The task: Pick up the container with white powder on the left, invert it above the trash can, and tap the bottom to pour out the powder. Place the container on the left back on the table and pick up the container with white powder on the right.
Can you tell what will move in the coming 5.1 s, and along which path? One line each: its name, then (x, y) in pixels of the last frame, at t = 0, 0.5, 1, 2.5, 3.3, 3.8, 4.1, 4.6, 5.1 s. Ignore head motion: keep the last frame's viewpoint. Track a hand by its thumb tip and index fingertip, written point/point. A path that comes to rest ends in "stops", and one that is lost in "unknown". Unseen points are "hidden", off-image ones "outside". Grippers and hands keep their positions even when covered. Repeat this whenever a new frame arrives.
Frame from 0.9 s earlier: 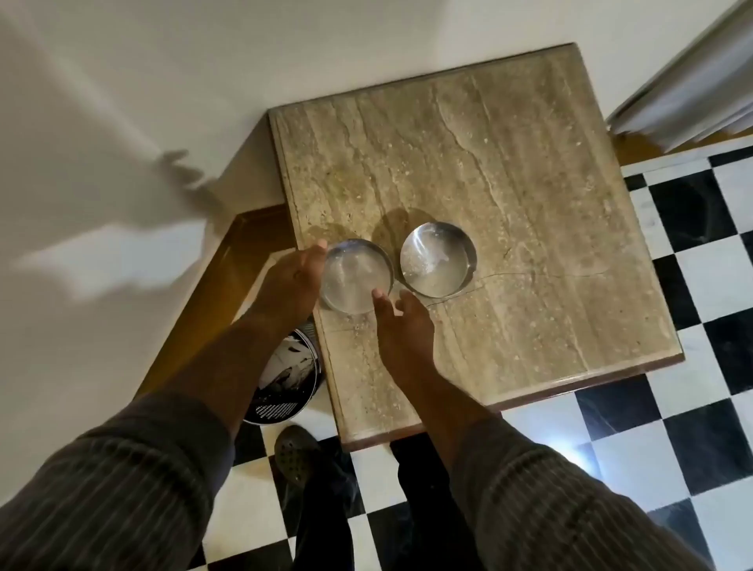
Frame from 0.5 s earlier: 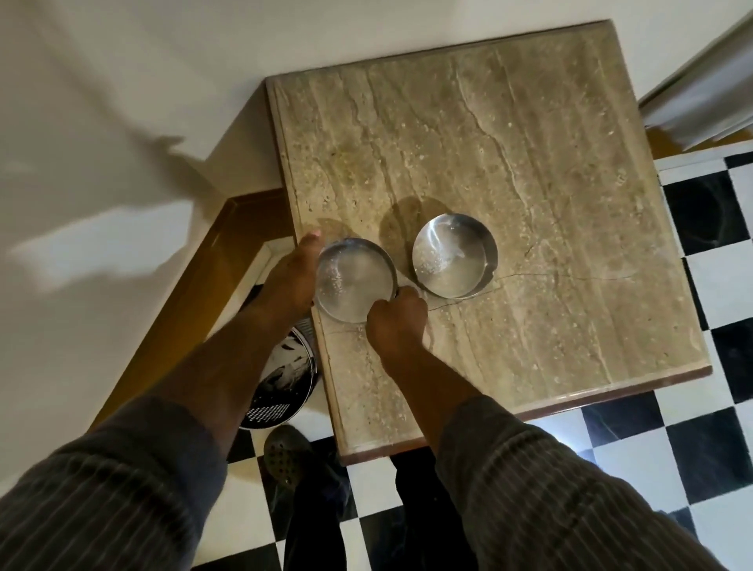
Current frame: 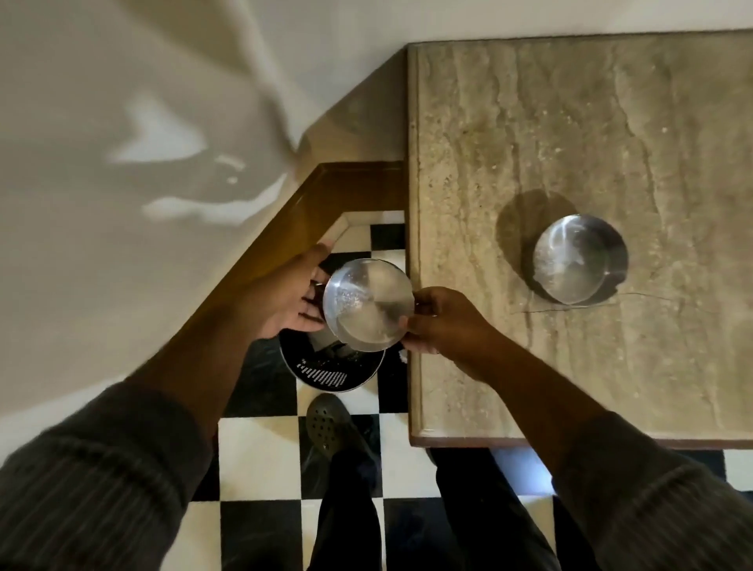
round steel container: (368, 305) (308, 321) (322, 327) (317, 332) (430, 272) (471, 263) stops
left hand: (336, 247)/(337, 284) (320, 325)/(332, 311) (328, 374)/(308, 280) (304, 313)/(298, 291) (384, 227)/(408, 239) (444, 209)/(453, 216) (444, 211)/(461, 220) (575, 185)/(562, 224) (608, 199)/(584, 228)
right hand: (400, 320)/(399, 304) (340, 327)/(328, 296) (323, 354)/(352, 255) (337, 341)/(331, 319) (462, 297)/(451, 287) (496, 289)/(493, 276) (494, 291)/(491, 279) (609, 310)/(597, 308) (596, 299)/(588, 284)

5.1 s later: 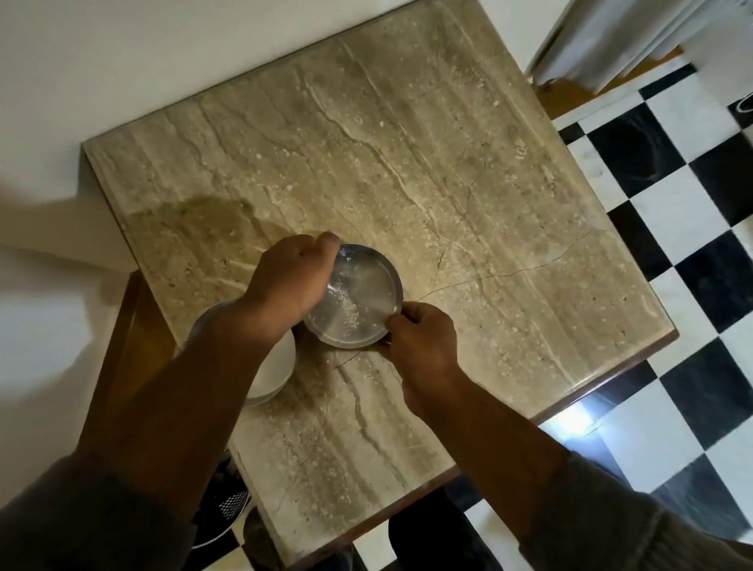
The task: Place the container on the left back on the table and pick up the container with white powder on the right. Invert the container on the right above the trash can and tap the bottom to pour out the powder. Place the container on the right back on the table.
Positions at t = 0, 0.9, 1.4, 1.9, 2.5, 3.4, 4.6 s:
round steel container: (352, 295) (86, 499) (93, 568) (84, 548) (144, 500) (150, 505) (102, 495)
left hand: (328, 230)/(336, 261) outside/(29, 452) (56, 530)/(86, 542) outside/(126, 515) (166, 564)/(103, 448) (171, 560)/(116, 455) outside/(37, 519)
right hand: (389, 323)/(382, 306) (128, 508)/(140, 472) (125, 566)/(118, 532) (125, 530)/(90, 496) outside (178, 542)/(134, 502) (143, 447)/(153, 452)

